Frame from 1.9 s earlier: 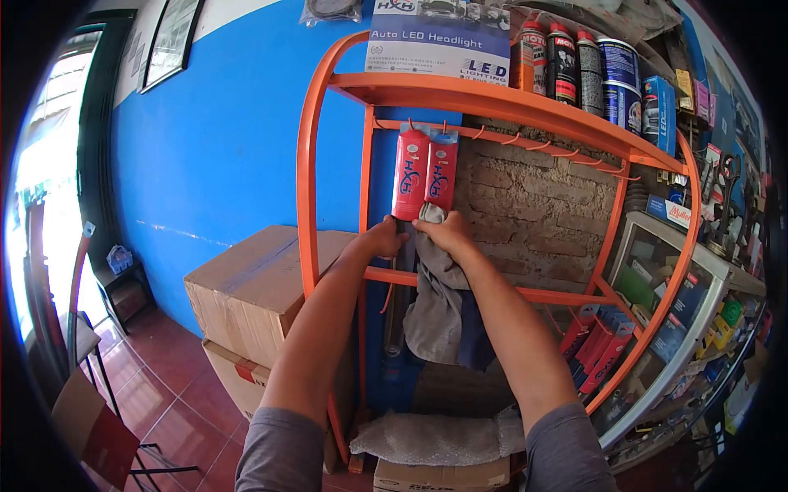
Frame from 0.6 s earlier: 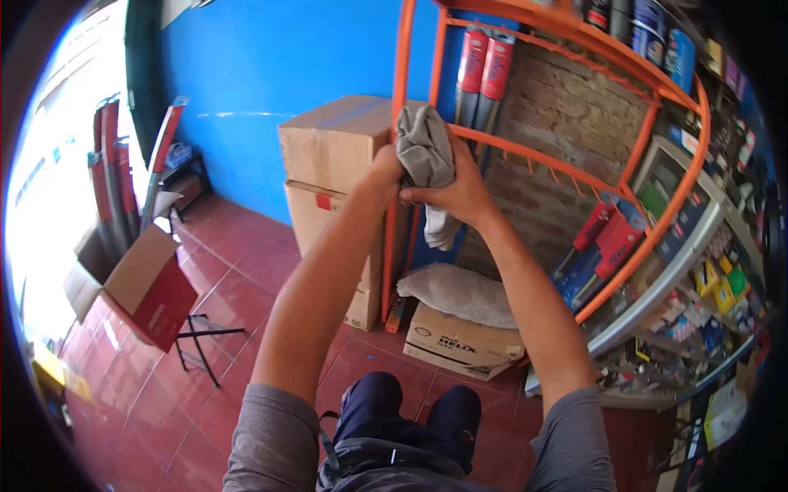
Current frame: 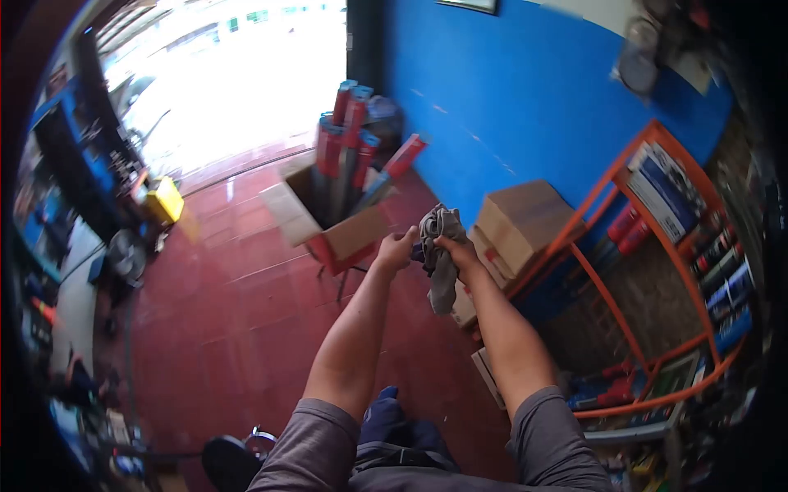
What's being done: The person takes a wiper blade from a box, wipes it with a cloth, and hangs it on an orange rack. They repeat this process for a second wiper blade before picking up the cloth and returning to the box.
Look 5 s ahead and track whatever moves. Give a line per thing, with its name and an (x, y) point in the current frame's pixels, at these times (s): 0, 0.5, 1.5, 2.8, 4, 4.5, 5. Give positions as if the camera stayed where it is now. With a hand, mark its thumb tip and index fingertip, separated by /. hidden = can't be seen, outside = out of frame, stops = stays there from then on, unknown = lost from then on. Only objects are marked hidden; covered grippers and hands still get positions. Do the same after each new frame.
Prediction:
grey cloth: (441, 246) (277, 247) (238, 156) (321, 182) (311, 163) (242, 114) (192, 148)
wiper blade in red and blue pack: hidden hidden hidden hidden (277, 20) (268, 115) (219, 145)
left hand: (416, 227)/(412, 237) (244, 252)/(251, 263) (230, 157)/(234, 168) (333, 118)/(327, 106) (278, 3)/(284, 4) (270, 95)/(283, 101) (219, 133)/(223, 151)
right hand: (435, 240)/(434, 234) (264, 239)/(268, 234) (234, 149)/(238, 153) (323, 171)/(332, 182) (311, 150)/(326, 160) (233, 127)/(244, 112) (188, 155)/(194, 145)

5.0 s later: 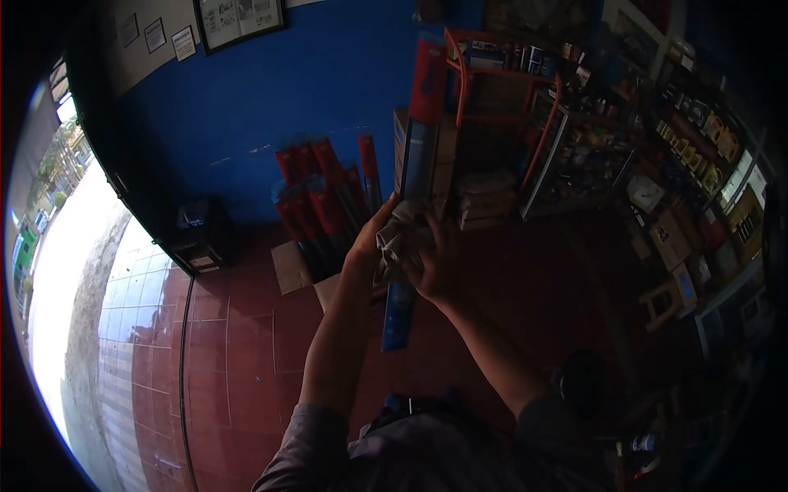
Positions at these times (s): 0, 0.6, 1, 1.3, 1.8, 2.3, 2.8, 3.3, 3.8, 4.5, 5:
grey cloth: (401, 240) (553, 137) (473, 228) (454, 325) (477, 181) (534, 146) (496, 198) (463, 286) (486, 337) (552, 194) (532, 148)
wiper blade in red and blue pack: (411, 203) (488, 247) (464, 212) (425, 192) (466, 211) (467, 233) (470, 190) (461, 197) (434, 198) (524, 183) (511, 138)
left hand: (393, 198)/(419, 202) (489, 247)/(483, 237) (456, 186)/(469, 187) (411, 172)/(422, 166) (459, 215)/(464, 207) (466, 242)/(462, 235) (476, 176)/(449, 178) (462, 177)/(439, 191) (430, 157)/(413, 177) (519, 187)/(511, 185) (507, 140)/(499, 136)
right hand: (403, 257)/(407, 227) (554, 131)/(568, 125) (474, 243)/(489, 225) (461, 344)/(458, 318) (472, 207)/(482, 175) (552, 125)/(536, 119) (514, 158)/(488, 150) (468, 223)/(447, 223) (478, 312)/(461, 317) (540, 181)/(538, 174) (521, 136)/(520, 133)

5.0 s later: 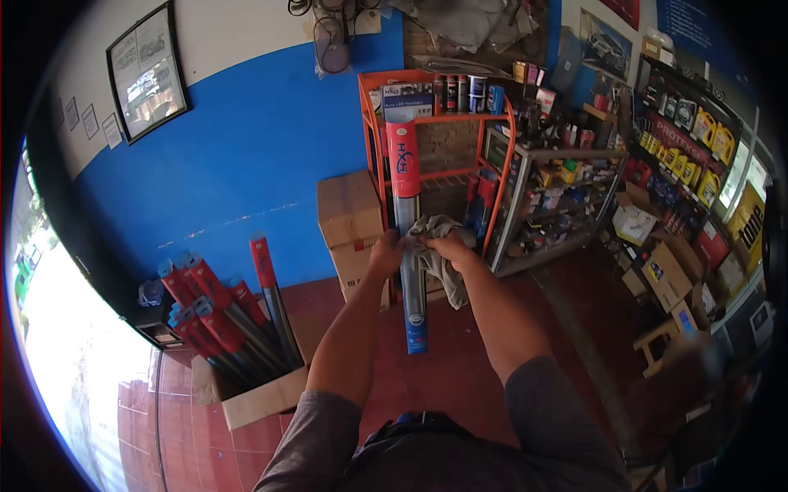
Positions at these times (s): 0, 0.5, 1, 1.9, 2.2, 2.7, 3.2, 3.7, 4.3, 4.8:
grey cloth: (441, 248) (441, 194) (436, 209) (447, 170) (452, 148) (427, 159) (417, 168) (416, 173) (410, 172) (402, 169)
wiper blade in red and blue pack: (409, 236) (411, 197) (408, 204) (416, 150) (425, 124) (403, 134) (396, 152) (395, 163) (391, 165) (385, 166)
left hand: (404, 240)/(396, 232) (412, 185)/(407, 188) (417, 202)/(415, 206) (431, 160)/(424, 159) (434, 139)/(427, 135) (411, 153)/(404, 150) (408, 163)/(397, 160) (402, 174)/(394, 172) (396, 176)/(389, 170) (390, 176)/(385, 174)
right hand: (419, 236)/(422, 227) (428, 186)/(428, 183) (429, 204)/(425, 201) (443, 163)/(442, 156) (445, 146)/(447, 135) (420, 155)/(421, 148) (410, 167)/(410, 160) (409, 175)/(409, 168) (404, 172)/(404, 166) (396, 169)/(398, 164)

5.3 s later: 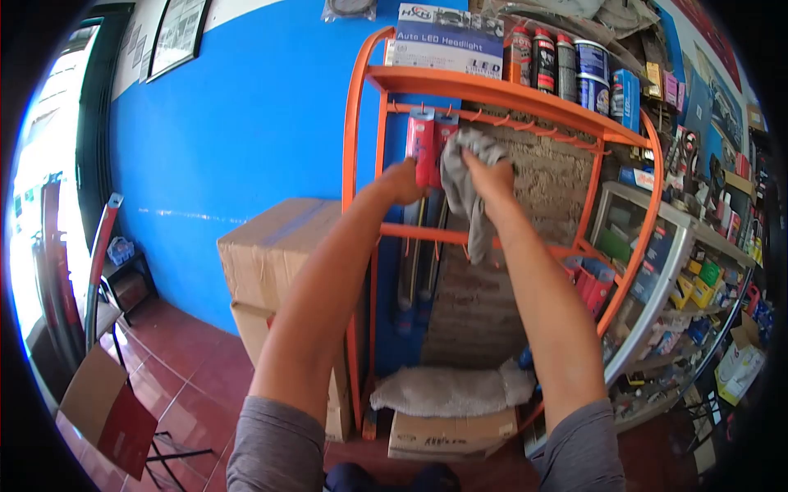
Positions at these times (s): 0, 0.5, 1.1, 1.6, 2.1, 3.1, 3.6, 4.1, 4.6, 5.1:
grey cloth: (469, 178) (336, 313) (248, 389) hidden hidden hidden hidden (44, 325) (49, 355) hidden
wiper blade in red and blue pack: hidden hidden hidden hidden hidden hidden hidden (29, 232) (45, 311) hidden
left hand: (429, 192)/(412, 162) (303, 301)/(303, 296) (203, 404)/(182, 398) unknown
right hand: (464, 151)/(478, 157) (327, 275)/(333, 268) (234, 399)/(243, 362) unknown

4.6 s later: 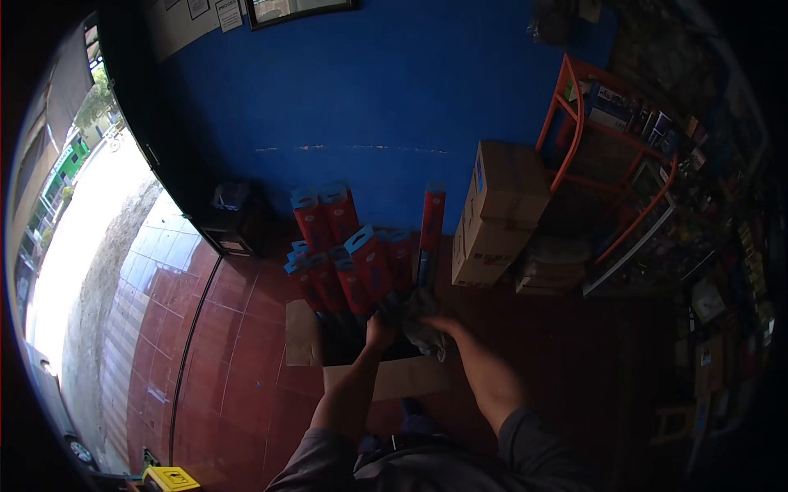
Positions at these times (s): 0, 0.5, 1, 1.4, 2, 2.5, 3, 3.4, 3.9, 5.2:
grey cloth: (422, 325) (405, 288) (337, 478) (365, 486) outside outside (346, 420) (423, 405) (357, 485) outside
wiper blade in red and blue pack: (388, 301) (364, 228) (322, 368) (350, 470) (327, 461) (273, 439) (329, 491) (330, 474) (311, 470) (272, 481)
left hand: (400, 316)/(390, 307) (370, 227)/(360, 232) (302, 354)/(320, 335) (327, 467)/(366, 448) (295, 451)/(335, 424) (227, 428)/(261, 411) outside/(325, 456) (327, 491)/(330, 446) (331, 475)/(269, 427) outside/(244, 456)
right hand: (417, 317)/(425, 292) (401, 267)/(404, 248) (356, 481)/(346, 475) (383, 487)/(360, 489) outside outside (342, 427)/(375, 402) (444, 396)/(375, 366) (329, 482)/(303, 452) (379, 490)/(356, 485)

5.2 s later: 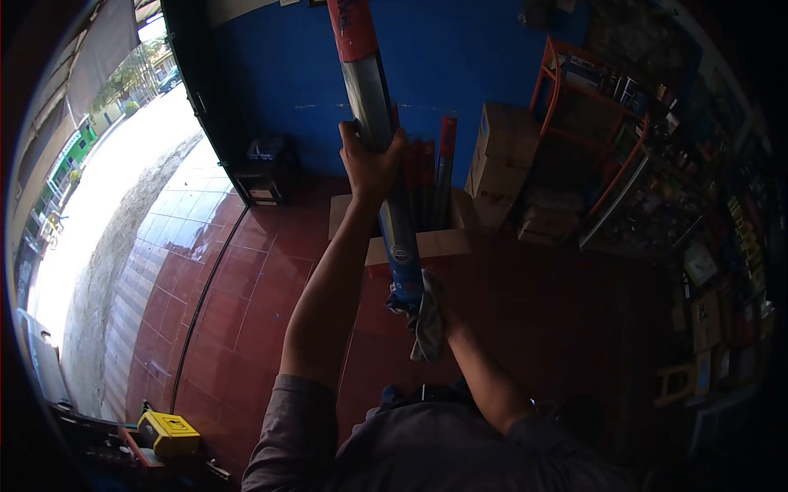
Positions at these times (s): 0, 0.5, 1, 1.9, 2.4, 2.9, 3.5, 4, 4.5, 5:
grey cloth: (426, 317) (566, 324) (627, 216) (599, 156) (579, 157) (576, 168) (611, 122) (584, 119) (575, 133) (572, 134)
wiper blade in red and blue pack: (380, 148) (535, 141) (614, 195) (590, 139) (573, 146) (568, 156) (601, 113) (582, 101) (565, 114) (562, 122)
left hand: (406, 131)/(368, 127) (554, 148)/(526, 134) (613, 199)/(606, 191) (591, 140)/(583, 145) (574, 148)/(570, 153) (567, 157)/(562, 160) (610, 107)/(603, 98) (582, 111)/(578, 108) (564, 121)/(560, 119) (557, 128)/(553, 124)
right hand: (428, 270)/(403, 281) (577, 300)/(562, 301) (620, 204)/(627, 197) (594, 148)/(593, 145) (575, 152)/(574, 149) (572, 161)/(571, 157) (612, 111)/(614, 103) (584, 110)/(586, 104) (570, 125)/(571, 120) (565, 127)/(566, 121)

